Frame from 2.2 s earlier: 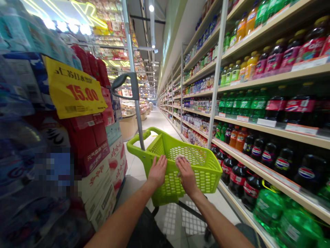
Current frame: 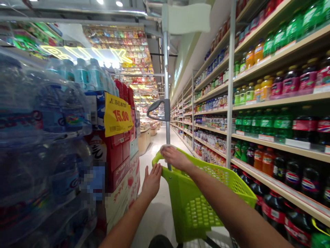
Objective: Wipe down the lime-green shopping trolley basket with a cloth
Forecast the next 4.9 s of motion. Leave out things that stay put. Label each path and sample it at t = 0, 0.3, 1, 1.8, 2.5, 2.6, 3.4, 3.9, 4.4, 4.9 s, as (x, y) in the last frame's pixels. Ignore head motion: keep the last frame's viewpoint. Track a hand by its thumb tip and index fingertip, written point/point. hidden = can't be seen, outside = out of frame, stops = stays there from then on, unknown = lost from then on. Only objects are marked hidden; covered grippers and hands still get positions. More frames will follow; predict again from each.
lime-green shopping trolley: (199, 193) (200, 194) (198, 194) (199, 189) (201, 188) (202, 188) (199, 188) (203, 189) (201, 187) (200, 186)
small white cloth: (164, 149) (164, 158) (164, 131) (172, 170) (177, 172) (186, 174) (209, 178) (237, 183) (230, 183) (221, 182)
left hand: (154, 178)/(162, 166) (154, 179)/(163, 166) (155, 178)/(163, 168) (161, 181)/(167, 167) (167, 182)/(173, 167) (173, 183)/(179, 169) (188, 187)/(189, 175) (190, 189)/(191, 175) (188, 191)/(191, 176) (188, 193)/(189, 175)
right hand: (165, 156)/(159, 152) (166, 162)/(160, 159) (165, 142)/(160, 139) (174, 173)/(168, 168) (183, 177)/(177, 170) (192, 180)/(185, 173) (213, 186)/(206, 180) (241, 193)/(230, 181) (235, 194)/(224, 182) (228, 192)/(218, 182)

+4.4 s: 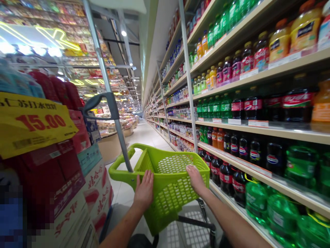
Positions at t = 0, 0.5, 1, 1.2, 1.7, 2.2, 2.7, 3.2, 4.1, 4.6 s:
small white cloth: (190, 168) (182, 170) (170, 171) (181, 170) (174, 171) (170, 172) (166, 170) (174, 169) (144, 194) (163, 193)
left hand: (149, 191)/(152, 174) (148, 193)/(150, 174) (151, 194)/(152, 174) (151, 194)/(152, 174) (144, 191)/(147, 173) (122, 187)/(122, 170) (125, 193)/(128, 171) (128, 192)/(132, 171) (125, 193)/(132, 170) (129, 192)/(135, 171)
right hand: (194, 177)/(185, 169) (188, 177)/(180, 170) (177, 179)/(169, 171) (182, 178)/(174, 171) (174, 178)/(167, 170) (169, 175)/(163, 169) (167, 179)/(158, 170) (173, 176)/(165, 168) (148, 201)/(138, 198) (168, 195)/(157, 190)

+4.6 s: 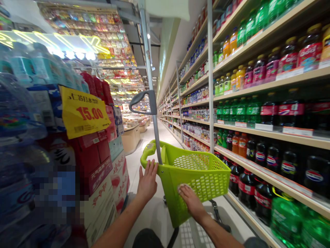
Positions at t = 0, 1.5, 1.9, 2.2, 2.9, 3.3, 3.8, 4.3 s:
small white cloth: (182, 188) (218, 168) (227, 169) (232, 190) (167, 146) (161, 159) (170, 157) (180, 191)
left hand: (153, 181)/(158, 163) (191, 184)/(193, 171) (191, 185)/(193, 171) (179, 181)/(183, 166) (152, 173)/(154, 162) (155, 171)/(156, 160) (161, 170)/(163, 163) (166, 169)/(167, 163)
right hand: (187, 191)/(176, 184) (223, 186)/(214, 174) (231, 183)/(223, 172) (235, 193)/(225, 185) (172, 156)/(164, 146) (163, 164)/(155, 160) (171, 157)/(164, 155) (185, 192)/(175, 185)

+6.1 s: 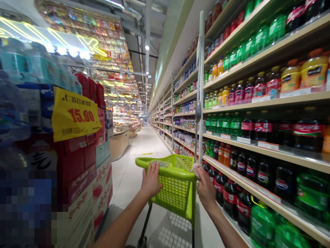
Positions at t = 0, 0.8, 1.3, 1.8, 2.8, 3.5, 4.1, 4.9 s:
lime-green shopping trolley: (171, 183) (175, 182) (178, 182) (175, 182) (177, 183) (177, 183) (178, 183) (179, 185)
small white cloth: (196, 169) (180, 164) (170, 165) (175, 163) (152, 167) (164, 168) (160, 169) (183, 171)
left hand: (160, 184)/(158, 164) (169, 183)/(169, 164) (163, 183)/(163, 165) (177, 172)/(175, 158) (149, 173)/(155, 165) (160, 173)/(166, 167) (159, 173)/(163, 167) (179, 178)/(184, 172)
right hand: (201, 179)/(194, 168) (183, 171)/(175, 164) (175, 170)/(167, 165) (178, 159)/(175, 150) (189, 172)/(188, 165) (190, 173)/(188, 166) (201, 170)/(199, 162) (202, 174)/(200, 164)

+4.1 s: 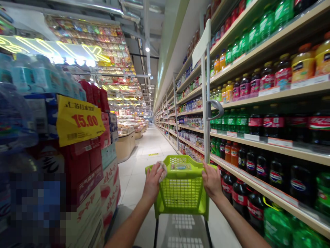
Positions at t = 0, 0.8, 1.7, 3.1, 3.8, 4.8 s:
small white cloth: (162, 170) (186, 172) (177, 171) (190, 171) (183, 167) (211, 163)
left hand: (161, 175)/(165, 169) (182, 179)/(187, 173) (171, 177)/(177, 169) (185, 175)/(191, 168) (187, 180)/(184, 162) (176, 181)/(176, 167)
right hand: (205, 171)/(203, 162) (206, 175)/(203, 165) (195, 174)/(193, 164) (195, 179)/(195, 167) (181, 170)/(180, 160) (215, 154)/(215, 159)

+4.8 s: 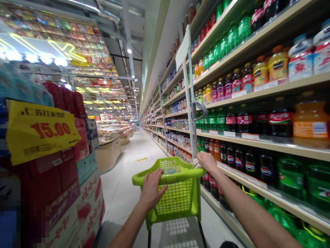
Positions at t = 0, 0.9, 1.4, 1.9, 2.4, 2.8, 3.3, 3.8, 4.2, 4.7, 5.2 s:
lime-green shopping trolley: (172, 189) (171, 190) (172, 189) (172, 190) (172, 189) (171, 193) (173, 197) (171, 194) (173, 189) (176, 189) (163, 190)
small white cloth: (196, 163) (199, 166) (180, 166) (200, 168) (177, 175) (199, 169) (200, 170) (195, 170) (178, 171) (198, 160) (186, 173)
left hand: (164, 186)/(163, 171) (162, 189)/(161, 173) (163, 188)/(161, 171) (164, 188)/(163, 172) (165, 188)/(162, 171) (168, 190)/(164, 171) (169, 191)/(164, 172) (158, 185)/(155, 173) (155, 180)/(152, 177) (171, 187)/(168, 176) (181, 192)/(177, 179)
right hand: (199, 153)/(199, 158) (202, 167)/(198, 165) (187, 168)/(183, 162) (204, 172)/(197, 168) (177, 181)/(174, 167) (199, 172)/(193, 166) (200, 173)/(194, 165) (195, 173)/(191, 170) (179, 180)/(172, 178) (199, 163)/(194, 160) (189, 174)/(183, 169)

